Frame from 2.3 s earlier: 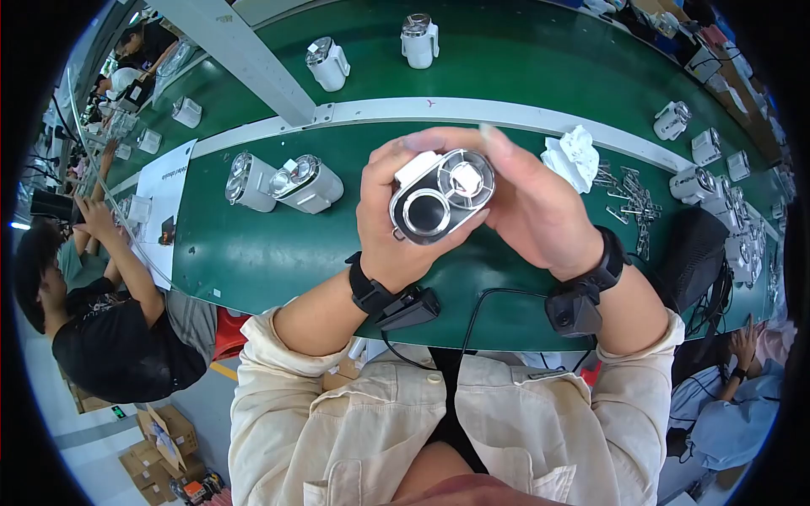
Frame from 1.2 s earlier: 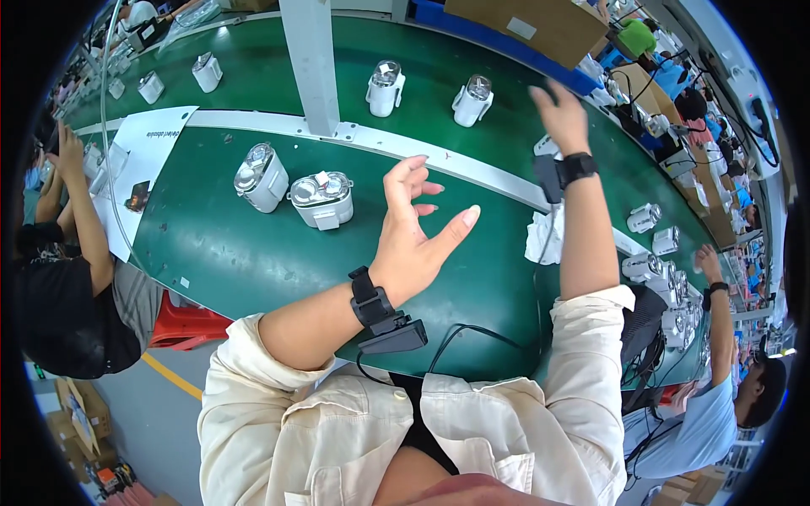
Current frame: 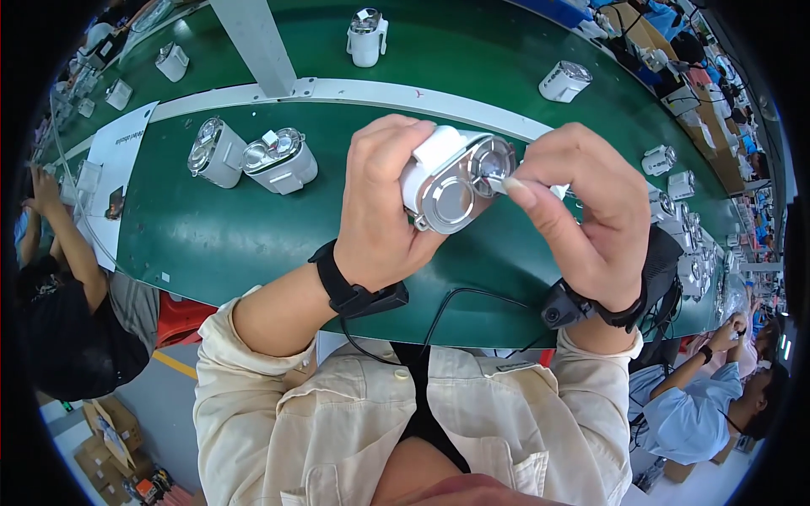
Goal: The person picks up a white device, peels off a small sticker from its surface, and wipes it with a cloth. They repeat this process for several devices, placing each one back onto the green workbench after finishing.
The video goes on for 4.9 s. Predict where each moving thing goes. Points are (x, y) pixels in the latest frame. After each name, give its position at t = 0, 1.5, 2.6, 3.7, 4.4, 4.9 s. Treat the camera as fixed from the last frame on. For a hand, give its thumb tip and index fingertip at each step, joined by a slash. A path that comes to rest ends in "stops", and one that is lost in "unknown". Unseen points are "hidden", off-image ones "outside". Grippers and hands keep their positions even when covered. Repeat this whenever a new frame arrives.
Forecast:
white device with chrome top: (456, 180) (443, 183) (492, 192) (496, 234) (465, 219) (472, 213)
left hand: (462, 198)/(433, 125) (448, 188)/(410, 133) (464, 224)/(418, 147) (473, 252)/(484, 182) (474, 241)/(443, 172) (472, 223)/(437, 171)
right hand: (516, 198)/(524, 186) (484, 151)/(448, 118) (497, 158)/(434, 129) (522, 233)/(522, 206) (492, 203)/(450, 159) (464, 206)/(416, 150)

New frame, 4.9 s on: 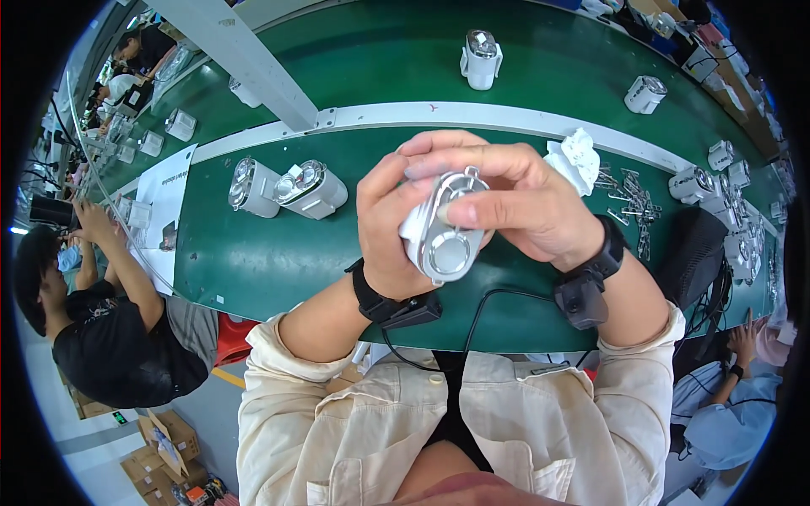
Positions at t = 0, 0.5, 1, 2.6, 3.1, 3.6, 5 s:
white device with chrome top: (444, 225) (565, 79) stops
white device with chrome top: (480, 59) (480, 59) (479, 70) (455, 210) (454, 213) (446, 218) (442, 216)
left hand: (487, 232)/(425, 189) (465, 170)/(390, 118) (460, 174)/(381, 115) (479, 216)/(415, 137) (475, 220)/(412, 142) (471, 216)/(401, 148) (487, 238)/(424, 165)
right hand: (455, 218)/(407, 172) (576, 56)/(571, 63) (514, 72)/(526, 41) (508, 185)/(513, 183) (488, 179)/(492, 163) (479, 189)/(447, 159) (503, 205)/(487, 171)

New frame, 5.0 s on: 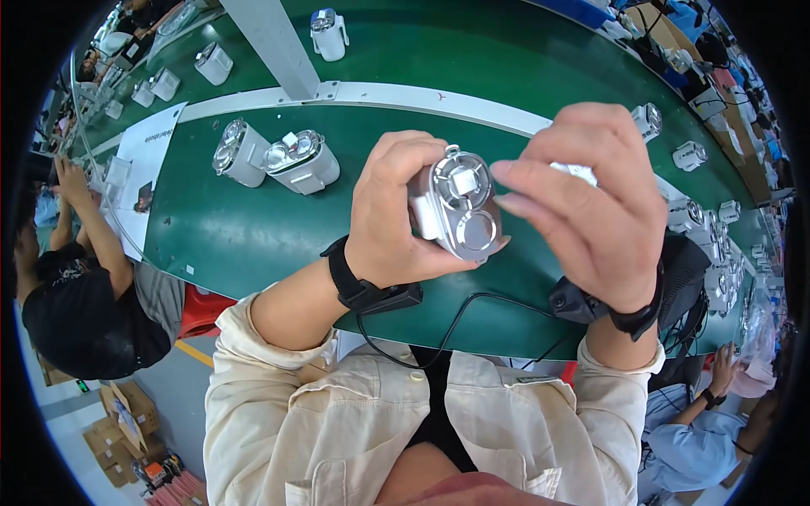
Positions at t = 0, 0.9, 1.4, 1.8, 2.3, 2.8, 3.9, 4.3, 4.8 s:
white device with chrome top: (453, 205) (454, 209) (454, 211) (452, 223) (453, 208) (449, 211) (434, 147) (523, 56) (545, 54)
white device with chrome top: (328, 34) (328, 34) (328, 34) (328, 34) (328, 34) (328, 34) (328, 34) (328, 34) (354, 28)
right hand: (520, 202)/(513, 164) (514, 238)/(499, 187) (487, 221)/(473, 144) (464, 229)/(404, 148) (477, 168)/(415, 132) (461, 202)/(407, 153) (447, 185)/(451, 90) (520, 43)/(549, 33) (441, 49)/(459, 22)

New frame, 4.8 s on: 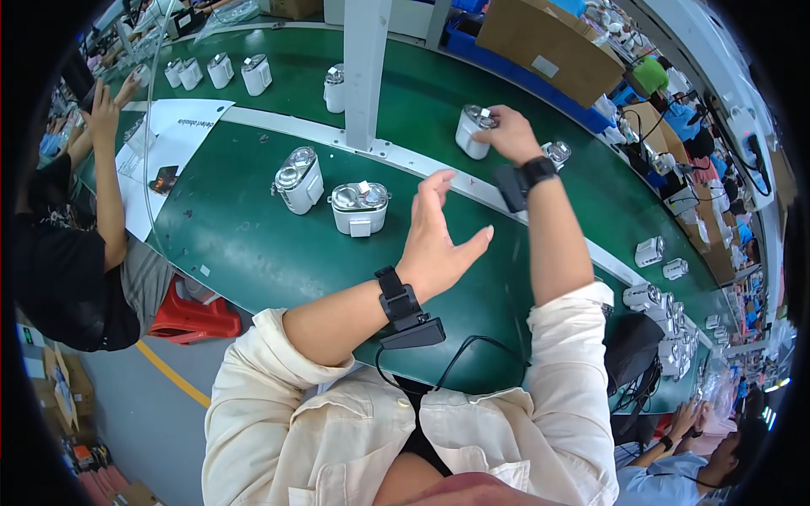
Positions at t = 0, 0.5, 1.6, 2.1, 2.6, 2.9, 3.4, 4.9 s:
white device with chrome top: (476, 130) (519, 242) (516, 268) (535, 281) (517, 280) (515, 276) (516, 270) (559, 164)
left hand: (484, 234)/(444, 170) (498, 273)/(475, 176) (491, 289)/(487, 214) (496, 306)/(509, 239) (496, 311)/(497, 236) (497, 302)/(500, 229) (494, 298)/(487, 220) (498, 247)/(473, 186)
right hand: (474, 136)/(492, 113) (534, 278)/(536, 230) (515, 255)/(521, 242) (519, 276)/(521, 245) (530, 272)/(531, 241) (520, 278)/(521, 253) (515, 290)/(512, 262) (459, 113)/(497, 81)

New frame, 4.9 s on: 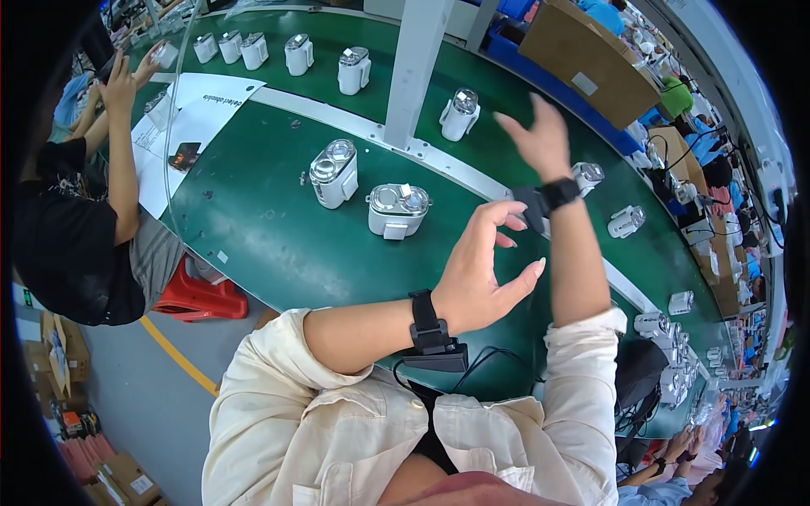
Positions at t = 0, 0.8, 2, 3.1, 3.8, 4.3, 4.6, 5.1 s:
white device with chrome top: (459, 114) (518, 263) (519, 275) (514, 274) (520, 282) (519, 287) (515, 294) (506, 239)
left hand: (532, 268)/(517, 206) (539, 313)/(522, 204) (519, 296)/(511, 240) (517, 282)/(512, 239) (524, 288)/(529, 248) (531, 294)/(530, 254) (531, 288)/(523, 238) (526, 269)/(500, 209)
right hand: (500, 125)/(540, 98) (555, 315)/(565, 251) (561, 263)/(550, 247) (555, 257)/(526, 231) (556, 272)/(533, 241) (559, 284)/(535, 249) (544, 299)/(536, 263) (533, 227)/(518, 208)

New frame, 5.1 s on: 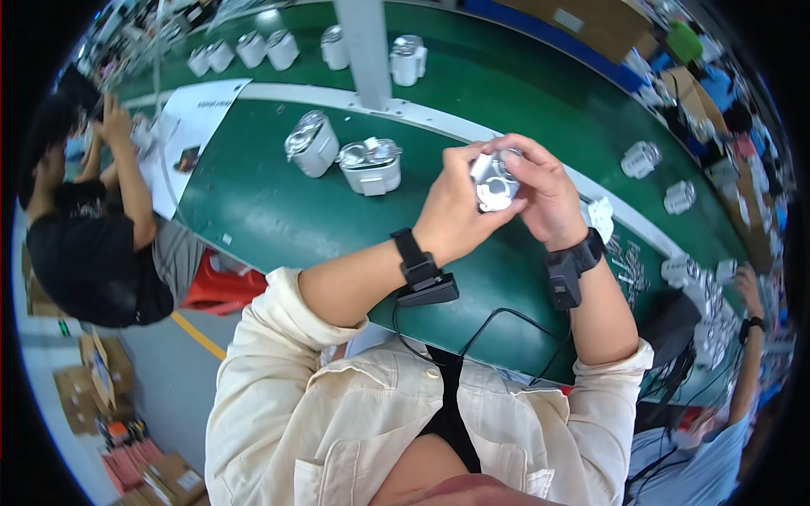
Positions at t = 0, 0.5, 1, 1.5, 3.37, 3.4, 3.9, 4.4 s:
white device with chrome top: (494, 180) (562, 115) stops
white device with chrome top: (371, 167) (371, 167) (382, 195) (460, 305) (479, 346) (482, 350) (482, 350) (474, 331)
left hand: (523, 211)/(481, 148) (406, 165)/(341, 109) (402, 220)/(368, 170) (473, 312)/(449, 249) (496, 350)/(486, 296) (496, 350)/(487, 296) (491, 351)/(490, 301) (493, 348)/(472, 273)
right hand: (518, 161)/(500, 144) (579, 88)/(577, 86) (376, 207)/(375, 157) (479, 333)/(502, 274) (501, 348)/(493, 296) (501, 348)/(492, 294) (495, 352)/(484, 287) (466, 366)/(491, 269)

